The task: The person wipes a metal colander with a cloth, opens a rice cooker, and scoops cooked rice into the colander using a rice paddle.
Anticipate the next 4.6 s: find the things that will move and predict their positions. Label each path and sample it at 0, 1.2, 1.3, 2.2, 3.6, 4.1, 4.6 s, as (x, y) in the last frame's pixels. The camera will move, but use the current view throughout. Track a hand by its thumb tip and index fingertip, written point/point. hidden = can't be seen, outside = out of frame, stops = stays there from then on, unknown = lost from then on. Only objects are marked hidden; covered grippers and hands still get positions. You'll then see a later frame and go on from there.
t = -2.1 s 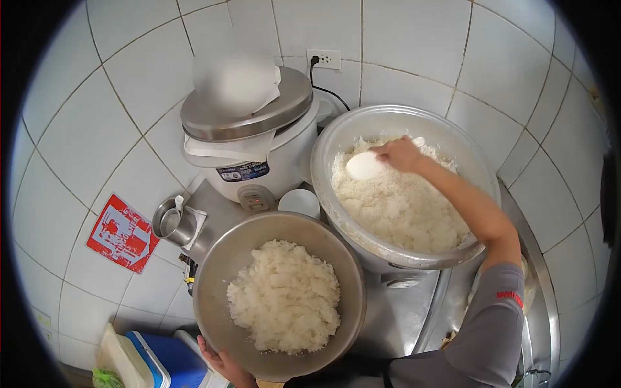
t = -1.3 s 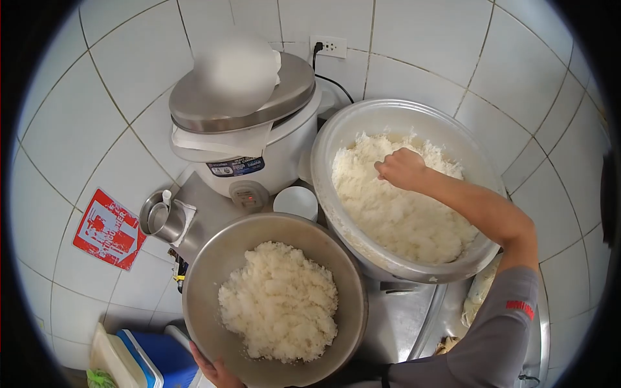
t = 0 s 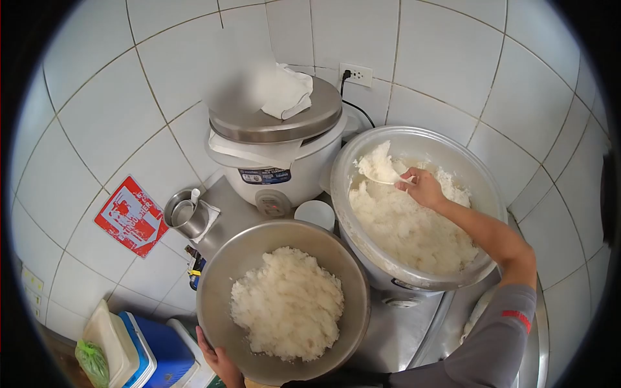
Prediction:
large round metal bowl: (283, 302) (238, 320) (232, 320) (225, 322) hidden hidden (226, 321)
white plastic rice paddle: (391, 179) (238, 340) (239, 328) (253, 329) (236, 328) (239, 316) (236, 312)
right hand: (398, 186)/(406, 179) (268, 347)/(240, 333) (264, 336)/(240, 324) (276, 332)/(259, 321) (247, 337)/(241, 327) (254, 318)/(241, 311) (250, 308)/(233, 306)

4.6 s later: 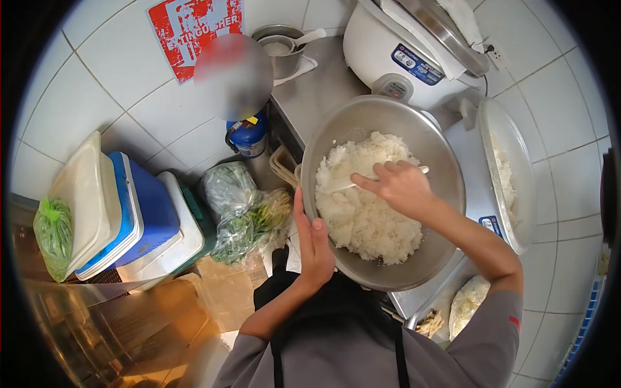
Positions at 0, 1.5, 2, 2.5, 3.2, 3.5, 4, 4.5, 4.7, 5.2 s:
large round metal bowl: (383, 192) (399, 195) (386, 192) (397, 189) (391, 190) (373, 192) (400, 195) (402, 197) (403, 199) (393, 195)
white plastic rice paddle: (357, 183) (517, 180) (509, 153) (500, 144) (489, 151) (501, 151) (531, 170) (446, 231) (462, 218) (390, 185)
left hand: (318, 219)/(302, 188) (328, 227)/(311, 194) (320, 226)/(298, 200) (348, 223)/(317, 196) (336, 226)/(307, 201) (303, 229)/(276, 212) (325, 226)/(308, 195) (324, 224)/(303, 195) (329, 224)/(306, 194) (330, 239)/(302, 191)
right hand: (380, 185)/(358, 175) (522, 184)/(520, 180) (519, 159)/(516, 154) (502, 148)/(503, 142) (494, 158)/(498, 158) (502, 159)/(507, 159) (535, 179)/(540, 181) (457, 240)/(458, 227) (484, 228)/(480, 221) (416, 209)/(407, 190)

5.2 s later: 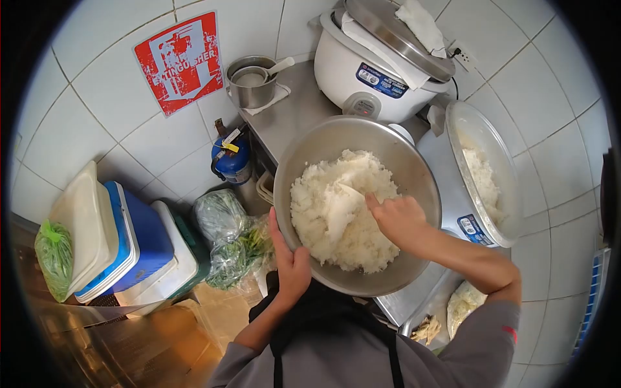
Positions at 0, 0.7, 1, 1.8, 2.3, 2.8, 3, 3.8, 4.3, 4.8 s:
large round metal bowl: (357, 206) (355, 205) (357, 204) (372, 214) (360, 213) (355, 209) (354, 209) stops
white plastic rice paddle: (357, 197) (366, 161) (346, 169) (416, 209) (382, 197) (371, 225) (377, 197) (393, 220) (359, 228) (382, 203)
left hand: (303, 250)/(274, 209) (304, 250)/(274, 207) (306, 251)/(276, 210) (326, 276)/(293, 253) (304, 240)/(289, 212) (302, 241)/(286, 215) (306, 242)/(288, 215) (305, 238)/(284, 210) (296, 230)/(285, 200) (296, 226)/(283, 196)
right hand: (384, 217)/(374, 199) (385, 168)/(384, 166) (360, 172)/(362, 170) (443, 192)/(428, 201) (365, 182)/(373, 207) (362, 205)/(358, 230) (362, 181)/(359, 204) (425, 185)/(422, 206) (345, 231)/(365, 239) (390, 181)/(389, 200)

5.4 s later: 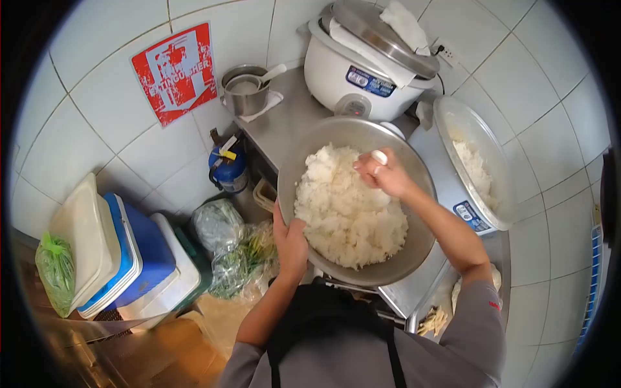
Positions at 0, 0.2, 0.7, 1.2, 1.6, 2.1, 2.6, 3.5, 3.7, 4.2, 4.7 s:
large round metal bowl: (357, 201) (359, 201) (351, 200) (353, 200) (355, 201) (363, 199) (374, 202) (362, 201) stops
white plastic rice paddle: (372, 165) (362, 163) (333, 148) (332, 154) (346, 160) (401, 175) (484, 147) (458, 160) (457, 155) (468, 164) (464, 162)
right hand: (359, 165)/(363, 172) (348, 169)/(345, 169) (318, 136)/(314, 147) (331, 123)/(327, 127) (337, 125)/(337, 139) (418, 179)/(412, 173) (499, 166)/(498, 163) (462, 152)/(462, 159) (461, 150)/(460, 160) (472, 166)/(472, 169) (475, 164)/(474, 164)

